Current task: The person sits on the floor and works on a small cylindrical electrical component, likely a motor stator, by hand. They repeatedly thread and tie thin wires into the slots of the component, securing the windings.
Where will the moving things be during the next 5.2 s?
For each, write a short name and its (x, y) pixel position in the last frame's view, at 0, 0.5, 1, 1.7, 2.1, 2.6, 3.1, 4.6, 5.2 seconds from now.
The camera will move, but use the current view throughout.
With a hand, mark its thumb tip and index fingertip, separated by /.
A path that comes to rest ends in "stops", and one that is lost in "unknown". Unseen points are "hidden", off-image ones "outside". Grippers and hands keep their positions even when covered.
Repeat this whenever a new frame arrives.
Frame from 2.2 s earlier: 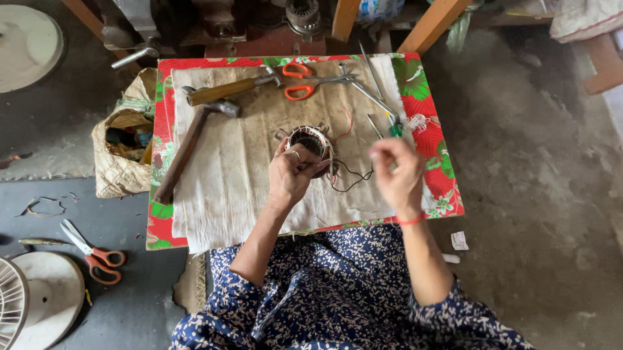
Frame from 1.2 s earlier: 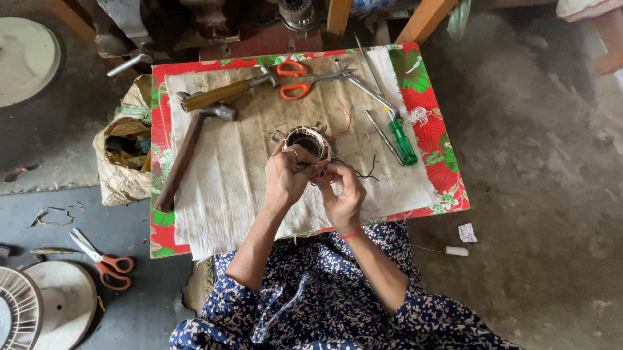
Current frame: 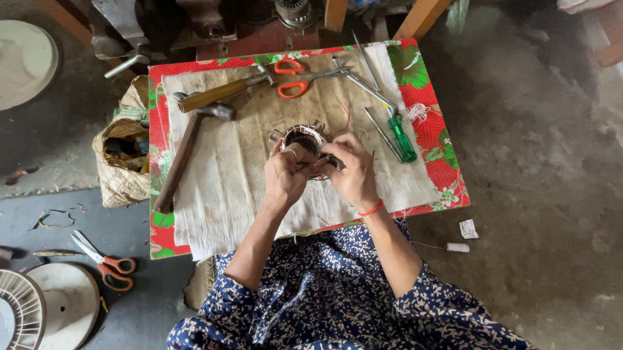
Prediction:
white binding thread: (319, 165) hidden hidden hidden hidden hidden (342, 147) (337, 151) (355, 182)
left hand: (322, 163)/(315, 162) (322, 166)/(315, 162) (317, 165)/(312, 163) (309, 166)/(313, 164) (314, 166)/(316, 164) stops
right hand: (322, 166)/(324, 149) (320, 164)/(321, 155) (326, 162)/(324, 155) (322, 163)/(334, 155) (315, 181)/(324, 180) (359, 163)/(358, 161) (366, 150)/(362, 146) (355, 144)/(353, 144) (380, 195)/(377, 193)

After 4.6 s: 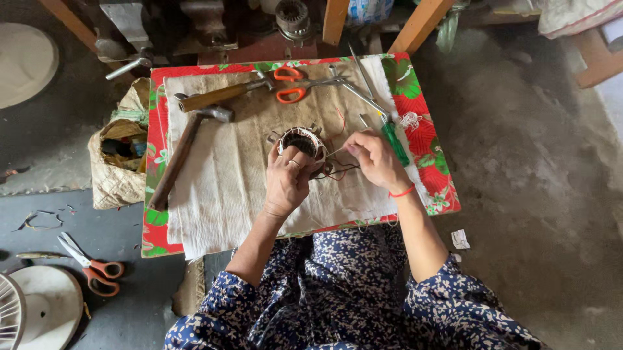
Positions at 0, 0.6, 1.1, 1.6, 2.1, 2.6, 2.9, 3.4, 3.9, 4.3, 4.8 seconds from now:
white binding thread: (333, 154) (351, 182) (359, 178) (352, 206) (347, 211) (330, 177) (329, 174) (326, 172) (320, 163) (324, 162) hidden
right hand: (350, 146)/(349, 147) (375, 194)/(372, 193) (352, 185)/(354, 185) (361, 199)/(363, 192) (353, 212)/(358, 211) (339, 179)/(344, 180) (336, 175)/(343, 175) (333, 173)/(337, 174) (319, 174)/(319, 175) (327, 168)/(331, 165) (310, 147)/(295, 144)

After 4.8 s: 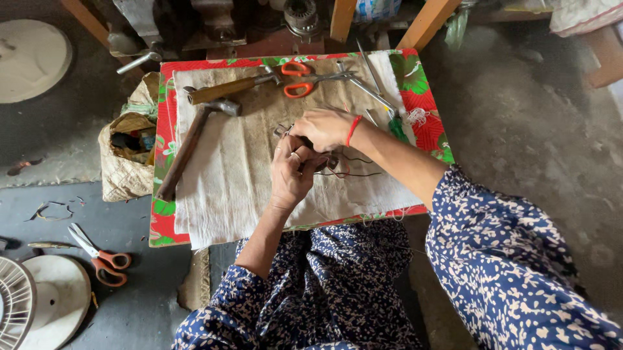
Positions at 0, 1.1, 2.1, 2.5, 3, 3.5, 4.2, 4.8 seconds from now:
white binding thread: hidden (340, 133) (334, 148) (328, 149) (325, 160) (326, 172) (328, 171) (330, 168)
right hand: (317, 144)/(302, 141) (353, 111)/(348, 112) (345, 138)/(343, 139) (338, 138)/(332, 136) (326, 168)/(333, 170) (331, 182)/(332, 180) (344, 178)/(345, 178) (370, 166)/(374, 149)

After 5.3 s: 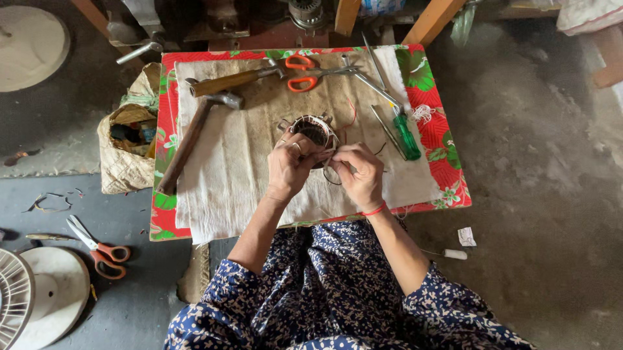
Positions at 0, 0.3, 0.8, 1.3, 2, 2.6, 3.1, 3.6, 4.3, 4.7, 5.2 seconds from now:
white binding thread: (330, 160) (328, 162) (327, 158) (324, 155) (328, 153) (328, 154) (332, 160) (329, 156) (325, 155) (327, 160) (325, 143)
right hand: (334, 160)/(338, 157) (334, 160)/(337, 156) (332, 155)/(336, 150) (331, 153)/(334, 149) (340, 155)/(336, 149) (333, 159)/(337, 157) (338, 168)/(343, 172) (339, 157)/(343, 162) (329, 162)/(333, 161) (332, 169)/(333, 169) (329, 136)/(334, 138)

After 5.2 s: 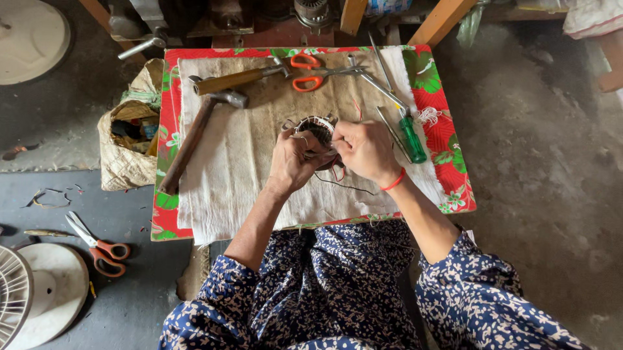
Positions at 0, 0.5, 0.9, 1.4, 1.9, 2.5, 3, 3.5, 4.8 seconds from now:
white binding thread: (331, 146) (330, 153) (334, 163) (334, 148) (331, 153) (330, 153) (332, 172) (330, 163) (330, 172)
right hand: (335, 138)/(340, 141) (334, 148)/(339, 151) (339, 172)/(341, 178) (340, 141)/(348, 144) (339, 166)/(343, 172) (338, 156)/(347, 161) (309, 262)/(310, 241) (343, 172)/(347, 170) (381, 175)/(379, 169)

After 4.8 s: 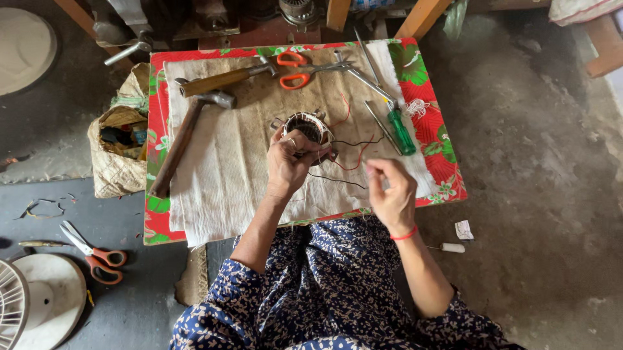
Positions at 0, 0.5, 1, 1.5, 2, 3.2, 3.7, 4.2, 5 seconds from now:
white binding thread: (322, 170) (318, 162) (346, 169) (349, 175) (362, 165) (327, 156) (324, 154) (325, 146) (326, 136)
left hand: (324, 151)/(320, 150) (324, 154)/(318, 152) (325, 152)/(317, 151) (324, 150)/(317, 148) (323, 151)/(316, 149) (322, 151)/(316, 148) (323, 151)/(314, 148) (319, 137)/(312, 135) (318, 125)/(316, 120)
right hand: (372, 171)/(371, 165) (315, 166)/(319, 161) (374, 182)/(368, 188) (379, 193)/(383, 198) (395, 179)/(399, 188) (335, 161)/(336, 164) (338, 164)/(331, 156) (338, 156)/(342, 154) (337, 145)/(341, 140)

